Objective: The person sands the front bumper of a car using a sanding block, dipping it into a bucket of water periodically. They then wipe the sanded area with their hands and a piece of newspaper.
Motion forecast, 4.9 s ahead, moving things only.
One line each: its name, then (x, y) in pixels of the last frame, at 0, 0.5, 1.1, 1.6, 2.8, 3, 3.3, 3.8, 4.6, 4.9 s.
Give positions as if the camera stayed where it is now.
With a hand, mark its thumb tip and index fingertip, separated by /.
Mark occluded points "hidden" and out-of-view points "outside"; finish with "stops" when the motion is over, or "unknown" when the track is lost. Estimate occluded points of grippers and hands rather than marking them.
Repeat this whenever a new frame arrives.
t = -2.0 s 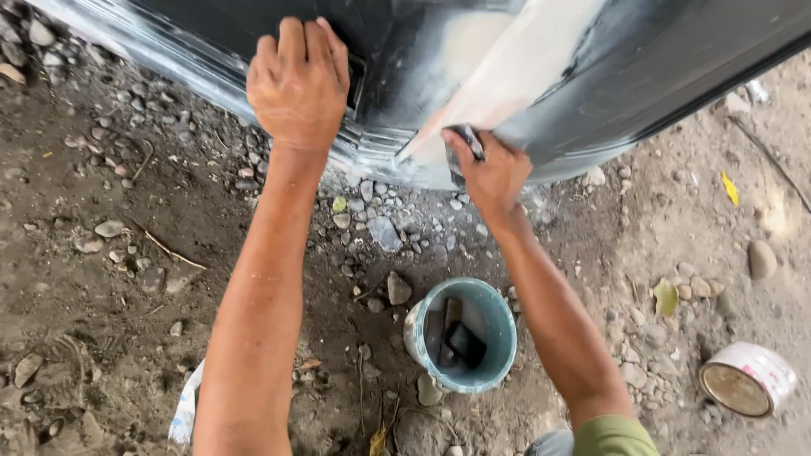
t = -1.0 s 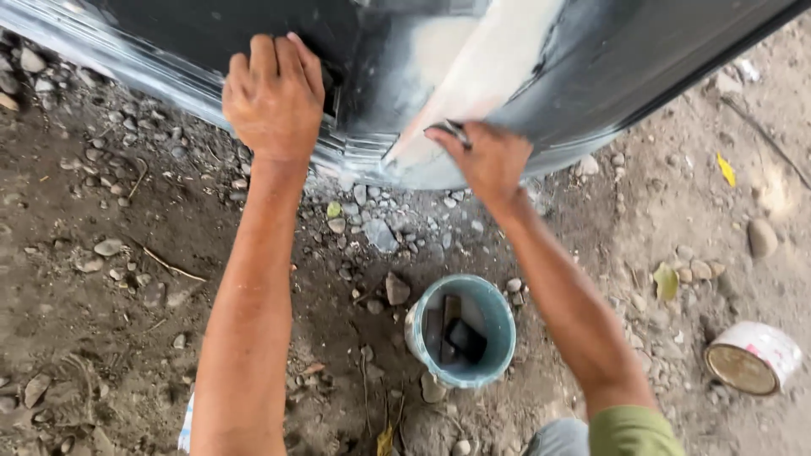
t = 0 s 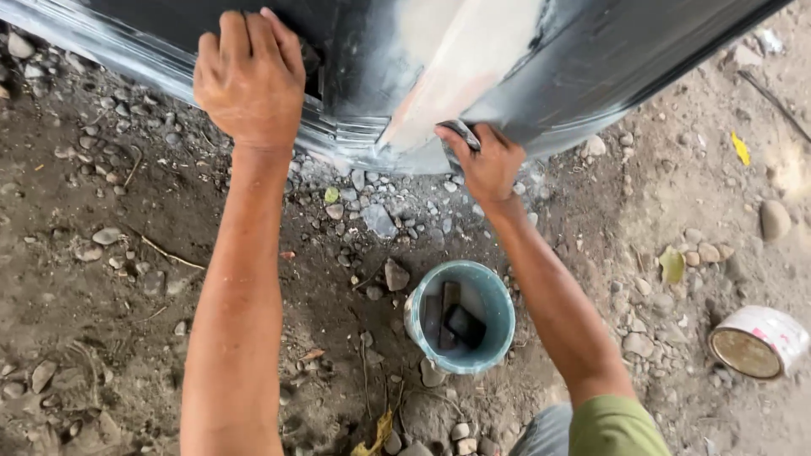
sanding block wrapped in dark grey sandpaper: (459, 139) (450, 307) (552, 101) (519, 122) (522, 131) (528, 128) (533, 126) (563, 107) (524, 139) (528, 154)
left hand: (257, 19)/(257, 47) (248, 21)/(249, 50) (248, 15)/(248, 42) (251, 6)/(252, 39) (248, 17)/(253, 51) (247, 18)/(251, 45) (241, 19)/(245, 48) stops
right hand: (447, 133)/(471, 136) (458, 308)/(454, 302) (517, 94)/(521, 95) (493, 108)/(512, 125) (504, 128)/(519, 143) (548, 84)/(556, 110) (543, 91)/(538, 94) (520, 94)/(525, 111) (504, 137)/(512, 134) (513, 143)/(531, 136)

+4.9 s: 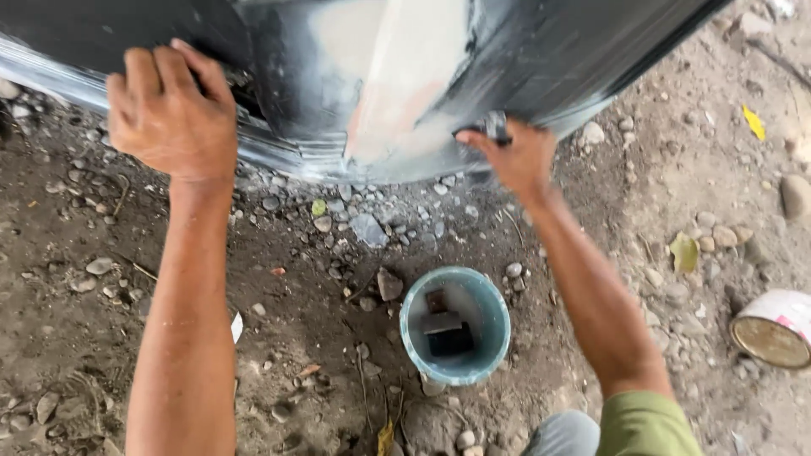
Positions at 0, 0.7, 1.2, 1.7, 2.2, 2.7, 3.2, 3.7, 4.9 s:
sanding block wrapped in dark grey sandpaper: (488, 137) (478, 119) (463, 148) (416, 170) (392, 183) (384, 187) (394, 167) (405, 173) (416, 161)
left hand: (163, 58)/(177, 83) (159, 63)/(177, 89) (151, 62)/(166, 86) (152, 52)/(166, 90) (151, 54)/(160, 84) (157, 55)/(157, 73) (168, 53)/(163, 65) (171, 63)/(163, 72) (164, 64)/(151, 67)
right hand: (470, 128)/(489, 119) (464, 123)/(481, 125) (440, 136)/(447, 132) (399, 162)/(405, 160) (374, 167)/(385, 160) (368, 176)/(381, 171) (373, 162)/(386, 161) (375, 165)/(398, 166) (390, 156)/(397, 157)

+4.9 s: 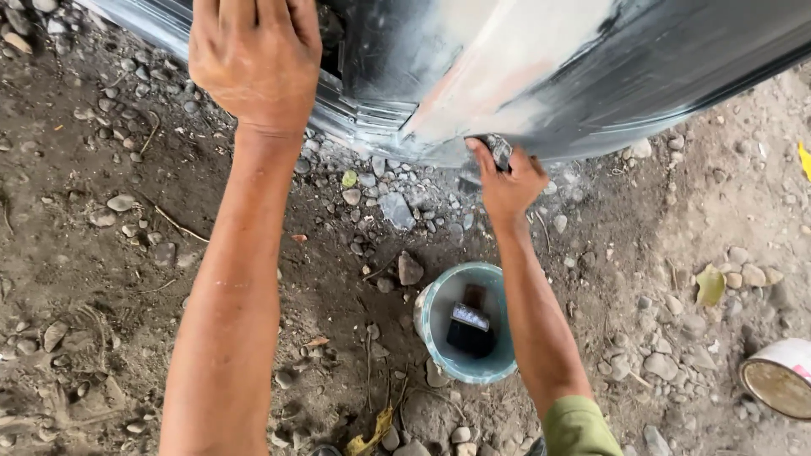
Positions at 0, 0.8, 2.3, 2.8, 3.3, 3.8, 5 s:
sanding block wrapped in dark grey sandpaper: (489, 155) (486, 156) (464, 193) (489, 184) (521, 172) (521, 170) (517, 186)
left hand: outside outside outside/(268, 7) outside outside outside/(255, 6) outside
right hand: (463, 142)/(469, 144) (474, 144)/(488, 138) (455, 186)/(467, 188) (460, 332)/(456, 331) (508, 161)/(523, 160) (501, 161)/(519, 160) (497, 183)/(511, 172)

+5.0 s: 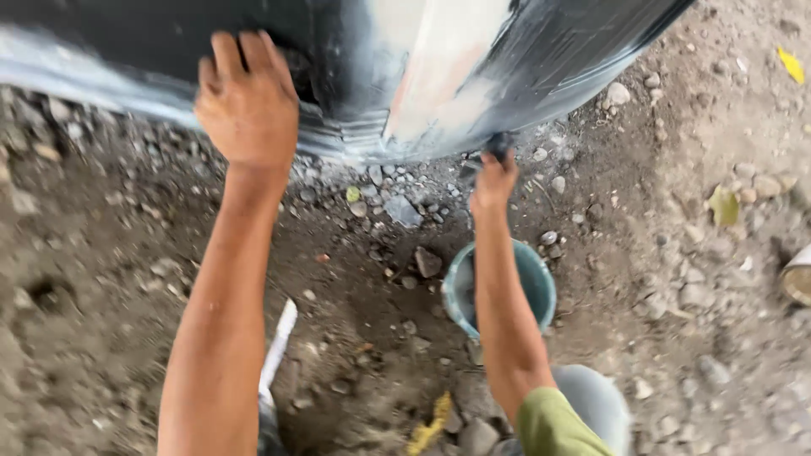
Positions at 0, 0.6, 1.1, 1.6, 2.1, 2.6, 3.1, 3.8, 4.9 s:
sanding block wrapped in dark grey sandpaper: (494, 149) (465, 150) (441, 151) (455, 154) (457, 149) (437, 159) (406, 168) (368, 175) hidden
left hand: (251, 43)/(245, 61) (315, 92)/(276, 62) (307, 91)/(278, 66) (302, 100)/(276, 78) (300, 97)/(273, 79) (303, 102)/(277, 79) (301, 93)/(275, 70) (301, 90)/(275, 68) (298, 99)/(270, 74)
right hand: (476, 155)/(484, 140) (433, 146)/(486, 131) (434, 148)/(484, 126) (447, 147)/(488, 139) (455, 158)/(504, 137) (434, 165)/(478, 148) (414, 169)/(464, 150) (386, 177)/(439, 158) (378, 181)/(432, 172)

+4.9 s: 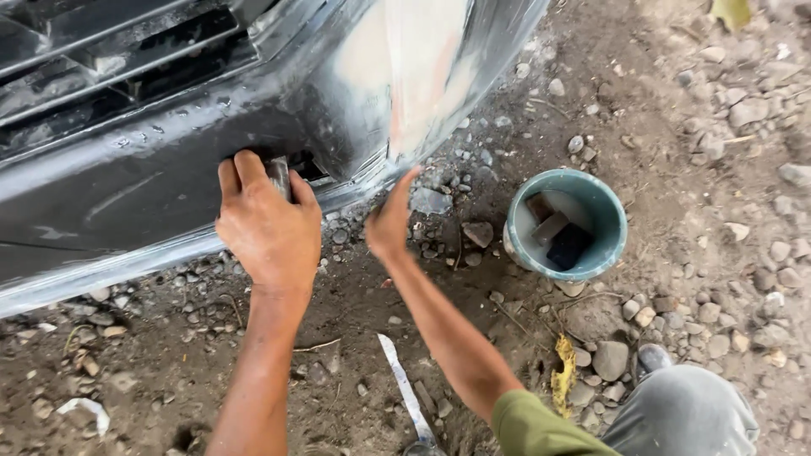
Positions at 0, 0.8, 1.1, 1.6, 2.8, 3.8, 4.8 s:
sanding block wrapped in dark grey sandpaper: hidden (435, 147) (450, 144) (428, 181) (454, 145) (471, 131) (414, 182)
left hand: (293, 174)/(258, 169) (290, 177)/(255, 168) (322, 159)/(292, 160) (464, 53)/outside (472, 37)/outside (470, 34)/outside (462, 27)/outside
right hand: (395, 194)/(437, 153) (428, 145)/(462, 105) (444, 150)/(480, 115) (428, 187)/(459, 134) (439, 166)/(478, 122) (460, 138)/(495, 97) (412, 175)/(458, 134)

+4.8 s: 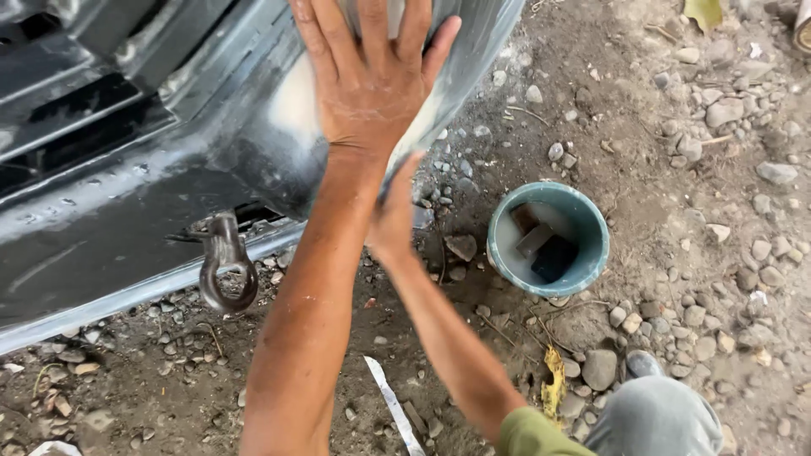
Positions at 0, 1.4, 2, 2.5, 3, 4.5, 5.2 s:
sanding block wrapped in dark grey sandpaper: (385, 193) (404, 159) (441, 111) (494, 221) (503, 231) (463, 117) (484, 72)
left hand: (423, 41)/outside (423, 48)/outside (421, 42)/outside (388, 31)/outside (381, 60)/outside (361, 114)/outside (363, 113)/outside
right hand: (384, 184)/(429, 143) (412, 160)/(450, 104) (445, 123)/(469, 70) (517, 232)/(492, 214) (505, 228)/(508, 224) (448, 96)/(468, 67) (470, 61)/(492, 21)

